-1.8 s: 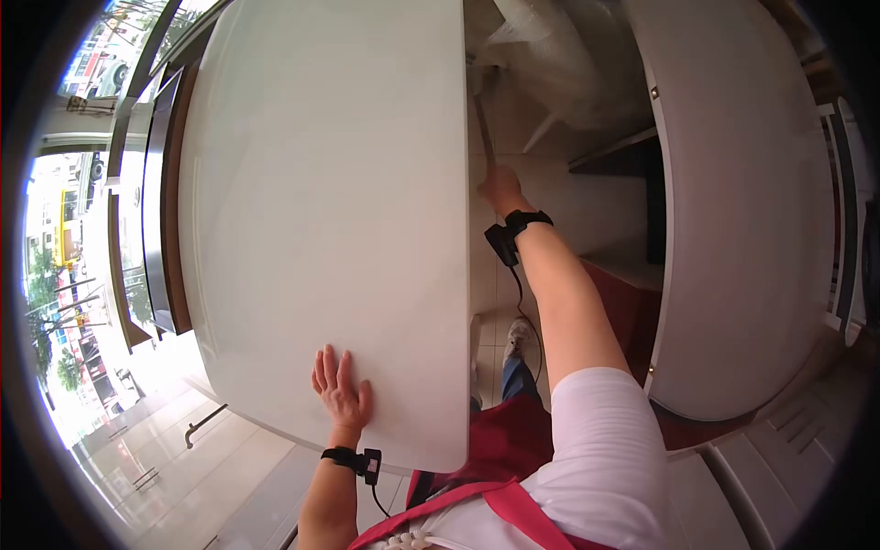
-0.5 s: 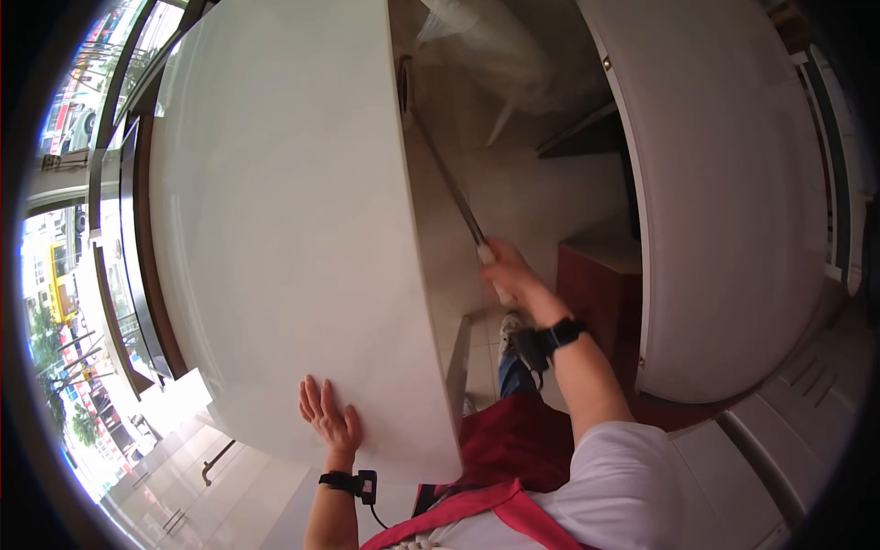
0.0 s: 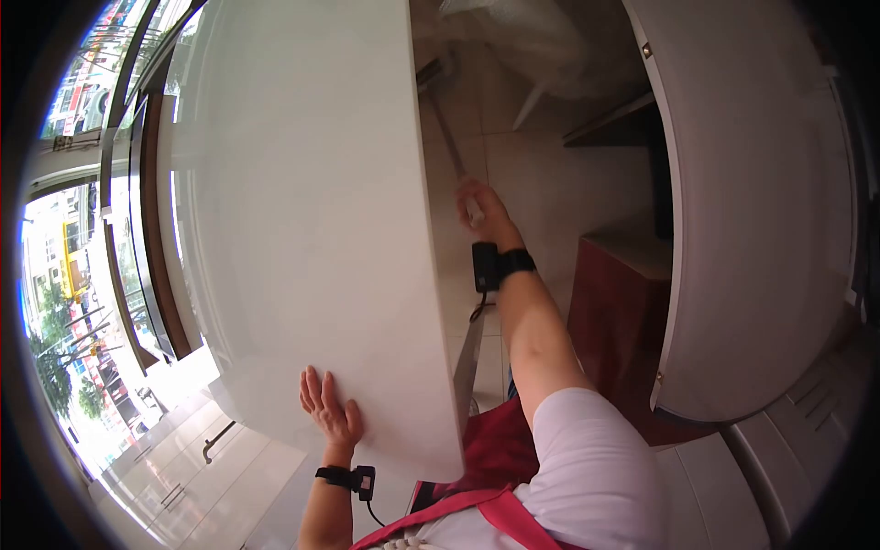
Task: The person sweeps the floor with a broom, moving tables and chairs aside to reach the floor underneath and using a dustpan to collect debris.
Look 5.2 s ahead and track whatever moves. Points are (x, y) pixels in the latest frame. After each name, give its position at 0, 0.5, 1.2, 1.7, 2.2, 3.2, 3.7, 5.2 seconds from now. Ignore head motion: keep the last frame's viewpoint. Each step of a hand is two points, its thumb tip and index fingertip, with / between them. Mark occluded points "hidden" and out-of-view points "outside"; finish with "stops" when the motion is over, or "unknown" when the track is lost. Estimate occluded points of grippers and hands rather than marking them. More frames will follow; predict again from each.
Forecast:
long-handled broom: (447, 135) (511, 321) (544, 287) (550, 406) (464, 175) (549, 431) (560, 490) (442, 493)
left hand: (347, 401)/(328, 374) (344, 404)/(323, 378) (345, 404)/(322, 382) (345, 404)/(323, 382) (348, 400)/(327, 375) (363, 476)/(361, 462) (418, 518)/(422, 517) (390, 527)/(393, 523)
right hand: (461, 210)/(464, 195) (530, 421)/(526, 404) (551, 385)/(556, 363) (562, 498)/(564, 477) (471, 235)/(471, 233) (565, 491)/(568, 475) (579, 532)/(586, 519) (493, 527)/(489, 516)

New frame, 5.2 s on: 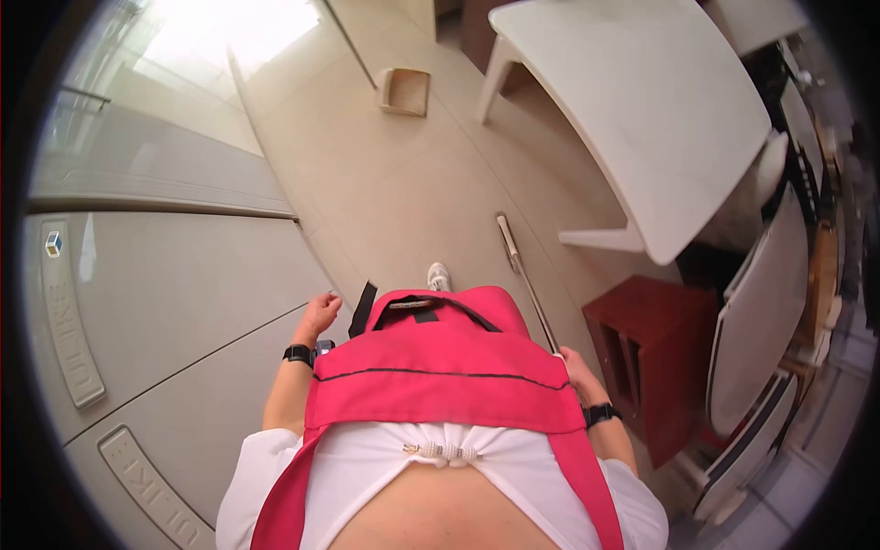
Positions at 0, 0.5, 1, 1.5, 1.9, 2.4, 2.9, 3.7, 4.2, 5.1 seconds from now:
long-handled broom: (533, 297) (498, 217) (493, 177) (456, 184) (415, 129) (449, 77) (484, 154) (579, 279) (522, 317) (623, 391)
beige long-handled dustpan: (403, 91) (403, 91) (403, 91) (403, 91) (403, 23) (426, 47) (461, 75) (568, 223) (595, 276) (627, 333)
left hand: (339, 300)/(338, 302) (310, 204)/(310, 202) (306, 35)/(305, 13) (309, 0)/outside outside (350, 2)/outside (393, 23)/(388, 15) (552, 133)/(553, 123) (608, 197)/(611, 189) (643, 270)/(646, 260)
right hand: (550, 371)/(552, 357) (511, 291)/(522, 280) (508, 274)/(515, 261) (408, 257)/(423, 253) (360, 172)/(374, 170) (440, 108)/(441, 106) (466, 190)/(467, 190) (551, 293)/(550, 291) (481, 309)/(479, 307) (610, 376)/(610, 378)

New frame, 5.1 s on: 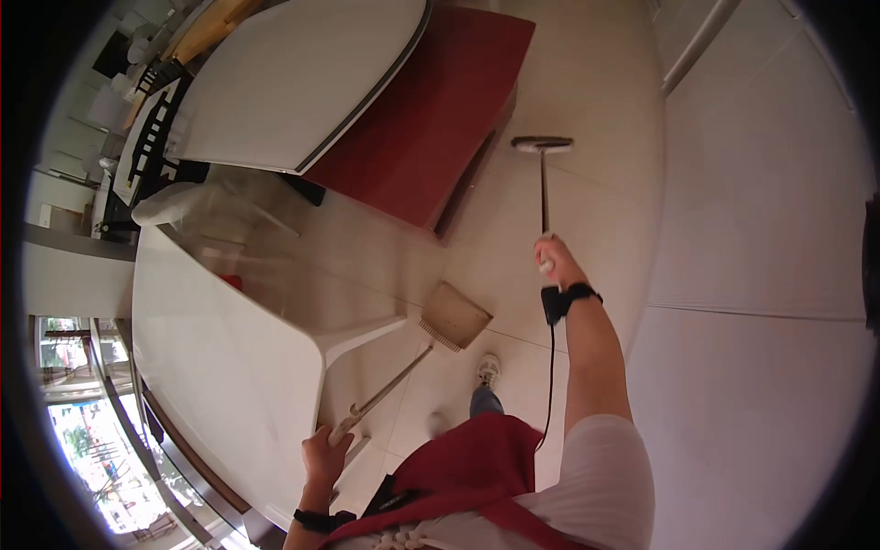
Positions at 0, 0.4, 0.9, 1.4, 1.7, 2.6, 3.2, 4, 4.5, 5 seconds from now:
long-handled broom: (545, 195) (510, 224) (548, 405) (522, 500) (557, 481) (540, 499) (498, 541) (490, 526) (523, 491) (522, 500)
beige long-handled dustpan: (452, 318) (455, 309) (456, 339) (451, 362) (449, 379) (477, 410) (482, 436) (445, 447) (442, 469) (446, 487)
left hand: (351, 436)/(337, 442) (346, 426)/(333, 430) (339, 424)/(330, 423) (354, 434)/(344, 436) (348, 448)/(340, 449) (369, 496)/(362, 496) (394, 494)/(380, 484) (360, 508)/(347, 501) (359, 541)/(347, 537) outside
right hand: (536, 249)/(539, 241) (494, 301)/(499, 296) (537, 498)/(541, 491) outside outside/(522, 546) (494, 549)/(510, 539) outside (470, 548)/(476, 544) (485, 514)/(495, 506) (512, 534)/(515, 522)

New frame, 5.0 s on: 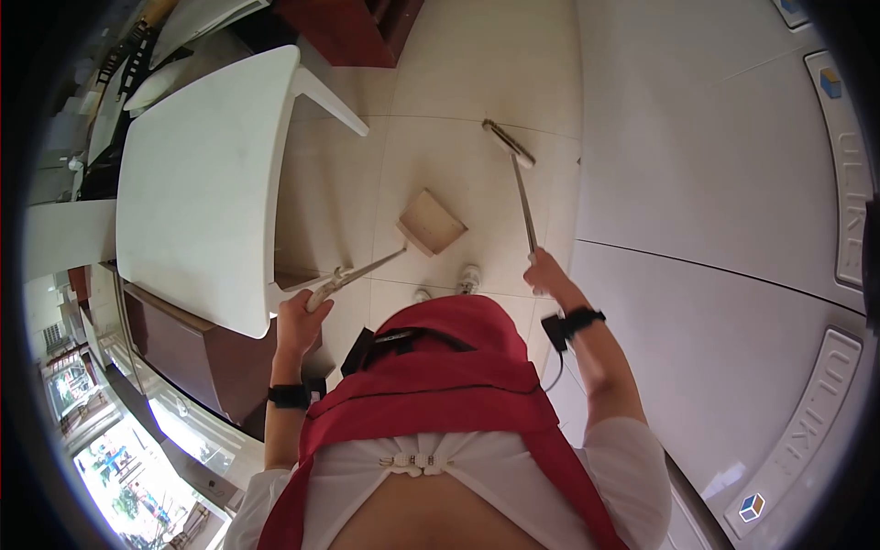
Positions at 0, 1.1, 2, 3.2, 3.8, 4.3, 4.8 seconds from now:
long-handled broom: (524, 203) (517, 257) (464, 231) (536, 265) (560, 197) (566, 62) outside
beige long-handled dustpan: (429, 224) (404, 253) (359, 280) (388, 145) outside outside outside
left hand: (329, 303)/(319, 305) (334, 290)/(321, 289) (300, 355)/(291, 358) (303, 217)/(290, 225) outside outside outside
right hand: (531, 274)/(530, 260) (507, 323)/(507, 311) (468, 285)/(468, 271) (531, 344)/(531, 338) (560, 259)/(564, 264) (561, 115)/(563, 119) outside

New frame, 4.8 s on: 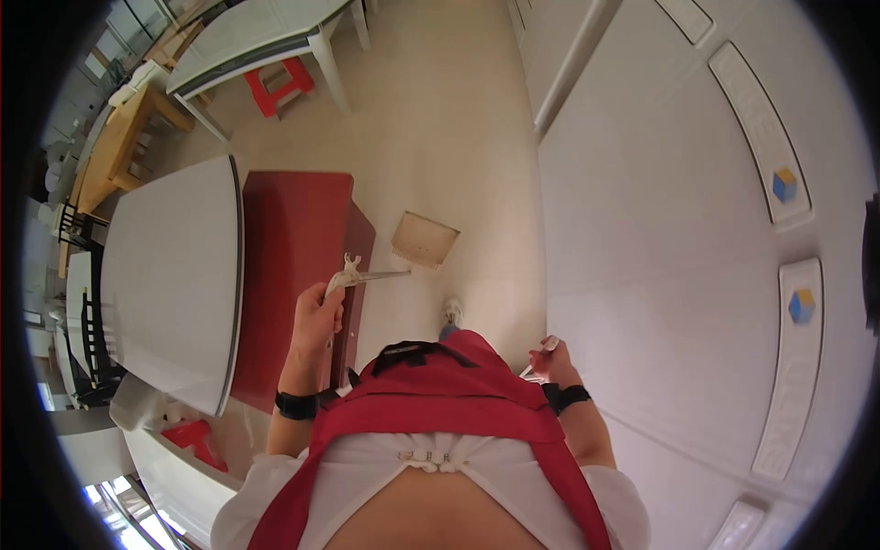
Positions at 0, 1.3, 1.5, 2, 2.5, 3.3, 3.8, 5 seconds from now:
long-handled broom: (529, 370) (498, 48) (494, 21) (523, 11) (578, 42) (550, 42) (562, 79) (483, 70)
beige long-handled dustpan: (424, 242) (434, 12) (440, 1) (453, 5) (460, 7) (458, 9) (424, 109) (424, 109)
left hand: (342, 288)/(342, 300) (372, 18)/(373, 25) (383, 1)/(384, 7) outside/(394, 1) outside/(400, 1) outside/(399, 4) outside/(399, 3) (356, 193)/(358, 202)
right hand: (547, 339)/(544, 342) (493, 44)/(495, 45) (488, 17)/(490, 21) (546, 20)/(539, 23) (575, 47)/(574, 47) (554, 48)/(555, 53) (541, 86)/(545, 87) (517, 65)/(521, 70)

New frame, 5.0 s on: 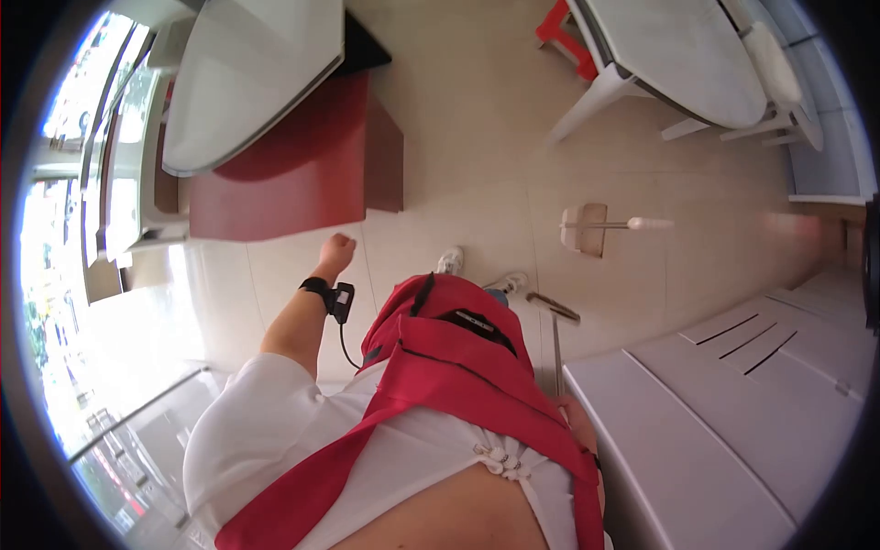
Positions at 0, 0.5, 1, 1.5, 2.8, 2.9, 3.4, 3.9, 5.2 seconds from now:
long-handled broom: (557, 352) (481, 284) (409, 315) (524, 256) (406, 26) (384, 25) (401, 25) (465, 6) outside
left hand: (353, 241)/(347, 244) (372, 389)/(375, 388) (366, 406)/(370, 406) (362, 352)/(367, 352) (344, 40)/(318, 22) (343, 40)/(319, 22) (342, 38)/(319, 22) (340, 38)/(315, 23) outside
right hand: (554, 400)/(550, 402) (530, 362)/(524, 349) (469, 338)/(468, 333) (557, 322)/(554, 311) (451, 49)/(447, 48) (421, 44)/(419, 43) (442, 32)/(440, 36) (508, 23)/(505, 21) outside

